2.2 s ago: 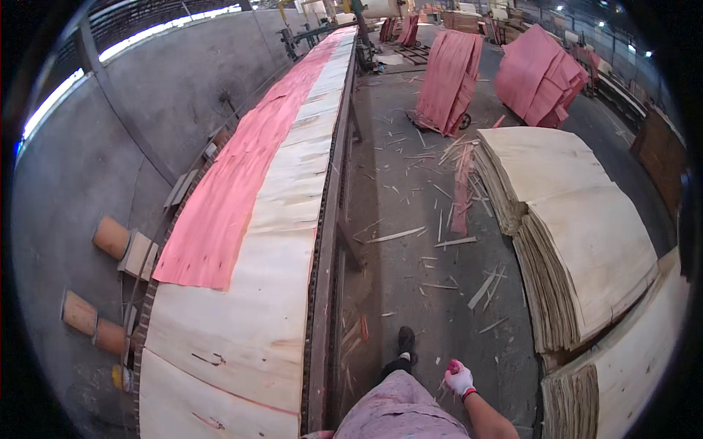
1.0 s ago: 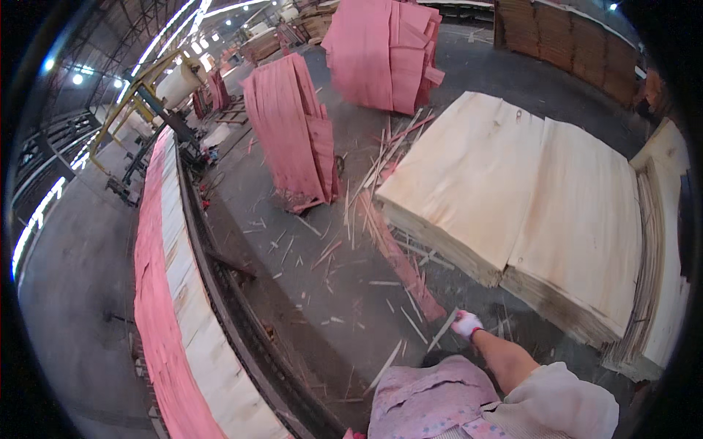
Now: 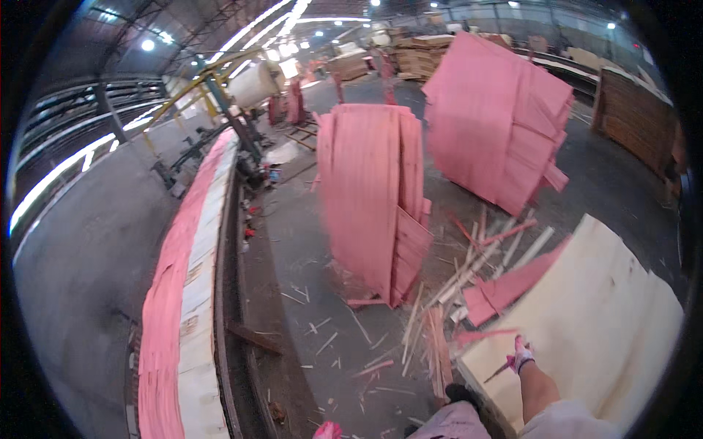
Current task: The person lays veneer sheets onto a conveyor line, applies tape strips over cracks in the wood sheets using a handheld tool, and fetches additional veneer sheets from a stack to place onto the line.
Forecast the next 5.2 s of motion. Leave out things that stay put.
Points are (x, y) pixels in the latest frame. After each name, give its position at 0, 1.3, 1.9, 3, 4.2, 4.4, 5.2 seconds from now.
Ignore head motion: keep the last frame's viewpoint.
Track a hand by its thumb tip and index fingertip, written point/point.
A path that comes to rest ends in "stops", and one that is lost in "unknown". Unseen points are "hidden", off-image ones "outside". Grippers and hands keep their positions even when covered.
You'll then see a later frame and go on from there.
metal hand blade tool: (498, 372) (386, 388) outside hidden hidden hidden outside
long pink veneer strip: (485, 334) (355, 392) outside hidden hidden hidden hidden
left hand: (330, 429)/(336, 429) (366, 416)/(368, 410) outside outside unknown
right hand: (518, 336)/(525, 344) (376, 355)/(358, 356) outside unknown

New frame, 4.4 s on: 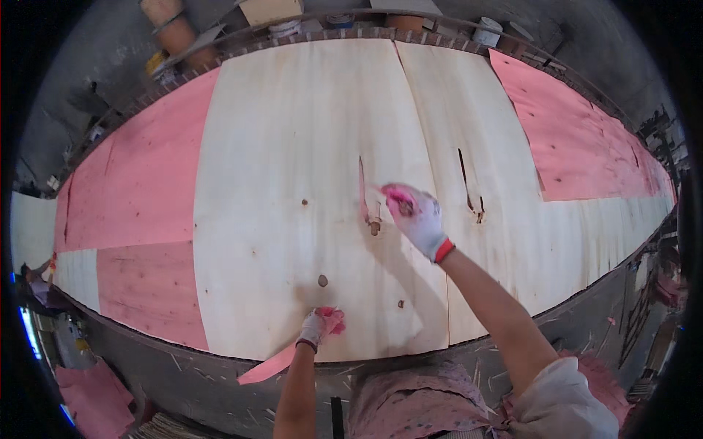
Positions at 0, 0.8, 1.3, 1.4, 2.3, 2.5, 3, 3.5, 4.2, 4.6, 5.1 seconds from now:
metal hand blade tool: (404, 206) (422, 231) (367, 233) (388, 250) hidden hidden hidden hidden (478, 429) (548, 404) (603, 371)
long pink veneer strip: (281, 360) (278, 368) (278, 371) (270, 374) (334, 336) (344, 353) (373, 324) (347, 364) (498, 420) (555, 397) (614, 354)
short pink veneer patch: (379, 191) (373, 200) (364, 201) (365, 196) (365, 196) (365, 196) (365, 196) (365, 196) (365, 196) (365, 196) hidden
left hand: (340, 313)/(341, 319) (341, 312)/(344, 318) (339, 312)/(341, 316) (335, 313)/(336, 317) (340, 330)/(341, 303) (285, 309)/(287, 285) (323, 347)/(326, 336) (355, 344)/(360, 338) (501, 434)/(499, 430) (540, 387)/(538, 386) (614, 343)/(612, 341)
right hand: (396, 201)/(391, 192) (379, 232)/(377, 228) (377, 192)/(375, 187) (387, 211)/(385, 199) (357, 330)/(356, 320) (372, 326)/(369, 314) (454, 307)/(453, 287) (377, 380)/(390, 362) (508, 407)/(502, 410) (565, 413)/(565, 409) (610, 371)/(610, 367)

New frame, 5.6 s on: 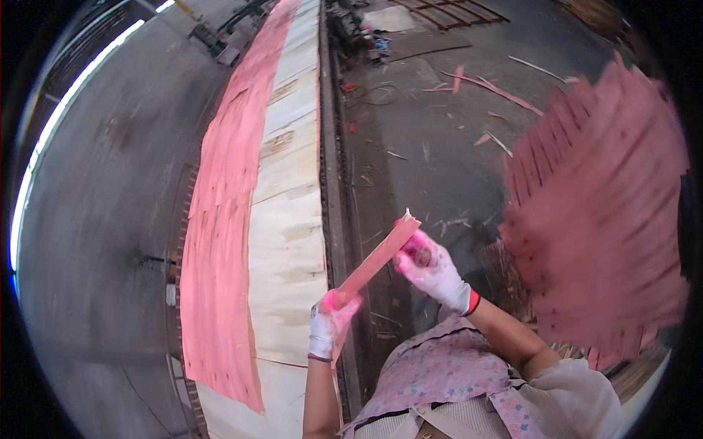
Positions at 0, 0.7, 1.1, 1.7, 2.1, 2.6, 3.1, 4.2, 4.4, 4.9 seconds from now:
metal hand blade tool: (422, 259) (331, 136) (288, 125) (264, 119) (274, 131) (274, 150) (245, 160) (239, 176) (246, 176) (238, 188)
long pink veneer strip: (360, 277) (284, 169) (269, 150) (265, 137) (271, 149) (246, 186) (246, 186) (257, 182) (262, 189) (287, 252)
narrow pink veneer patch: hidden hidden hidden hidden hidden hidden hidden (216, 181) (226, 180) (230, 175)
left hand: (357, 301)/(350, 296) (252, 223)/(238, 232) (282, 156)/(263, 149) (273, 137)/(276, 140) (281, 148)/(278, 154) (218, 204)/(221, 216) (241, 201)/(238, 215) (257, 184)/(259, 184) (263, 193)/(263, 194) (268, 258)/(274, 255)
right hand: (401, 256)/(396, 237) (318, 119)/(315, 124) (275, 114)/(277, 120) (253, 125)/(254, 132) (256, 142)/(260, 145) (257, 154)/(259, 160) (230, 154)/(232, 161) (237, 181)/(238, 182) (244, 183)/(245, 186) (242, 176)/(239, 181)

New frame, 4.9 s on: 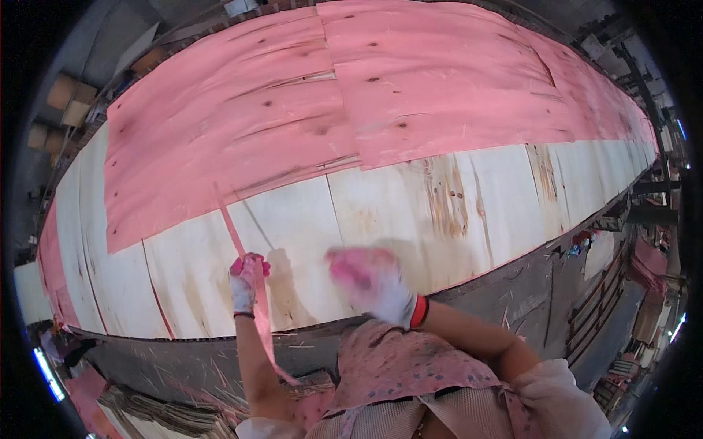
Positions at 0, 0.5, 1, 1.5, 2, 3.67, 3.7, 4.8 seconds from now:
metal hand blade tool: (344, 191) (334, 147) (357, 179) (377, 206) (391, 273) (352, 237) (350, 231) (380, 256)
long pink veneer strip: (258, 291) (273, 273) (266, 257) (265, 265) (335, 296) (290, 290) (276, 294) (288, 294)
narrow pink veneer patch: (338, 258) (338, 111) (294, 80) stops
left hand: (244, 257)/(255, 257) (271, 260)/(278, 260) (274, 264)/(280, 264) (272, 264)/(278, 263) (335, 304)/(346, 306) (339, 257)/(345, 263) (341, 257)/(347, 265) (296, 258)/(306, 267)
right hand: (343, 277)/(334, 262) (336, 147)/(349, 112) (316, 88)/(327, 70) (359, 176)/(355, 174) (372, 241)/(361, 233) (355, 224)/(351, 214) (353, 222)/(350, 213) (379, 217)/(377, 216)

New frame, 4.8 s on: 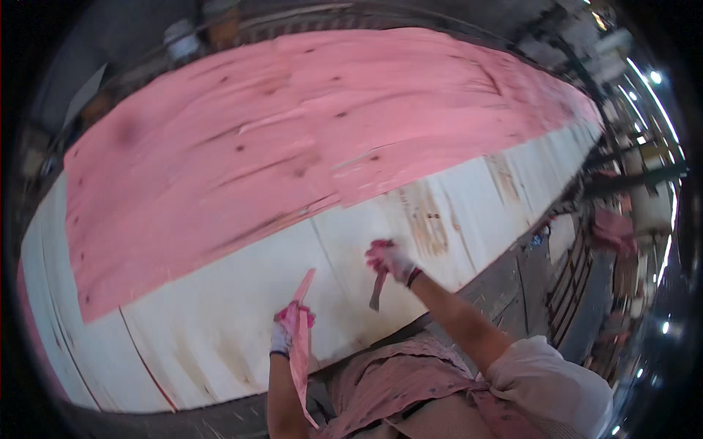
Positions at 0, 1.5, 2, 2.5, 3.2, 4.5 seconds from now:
metal hand blade tool: (379, 285) (373, 322) (333, 410) (313, 433) (298, 392) hidden
long pink veneer strip: (300, 340) outside outside outside outside hidden
left hand: (295, 302)/(307, 310) outside outside outside outside outside
right hand: (372, 249)/(370, 248) (339, 316)/(332, 307) (302, 421)/(294, 418) outside/(285, 436) (277, 394)/(274, 387) outside

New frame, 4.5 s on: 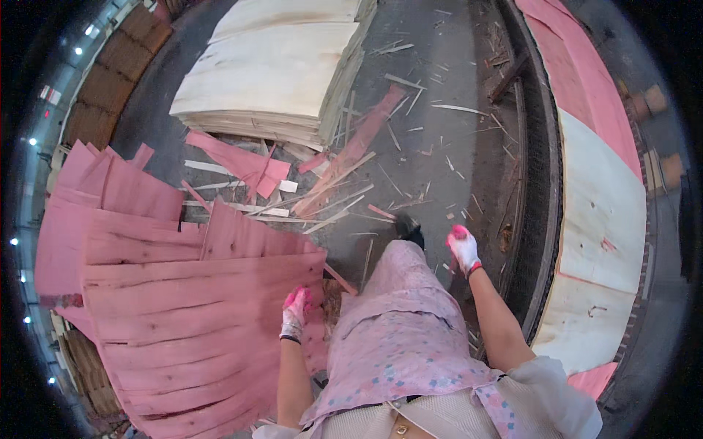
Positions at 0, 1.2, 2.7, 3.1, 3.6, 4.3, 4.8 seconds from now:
metal hand blade tool: hidden (320, 113) hidden hidden (584, 254) (558, 187) (492, 211)
large pale veneer sheet: (269, 71) (274, 94) (364, 88) (491, 1) hidden (623, 223) (590, 258)
left hand: (302, 292)/(302, 287) (282, 223)/(281, 229) (300, 41)/(304, 45) outside/(570, 17) (651, 146)/(665, 164) (583, 177)/(572, 185) (549, 127)/(541, 131)
right hand: (450, 236)/(453, 228) (317, 94)/(322, 100) (478, 145)/(483, 147) (500, 176)/(502, 185) (599, 297)/(599, 286) (575, 239)/(581, 236) (503, 239)/(498, 246)

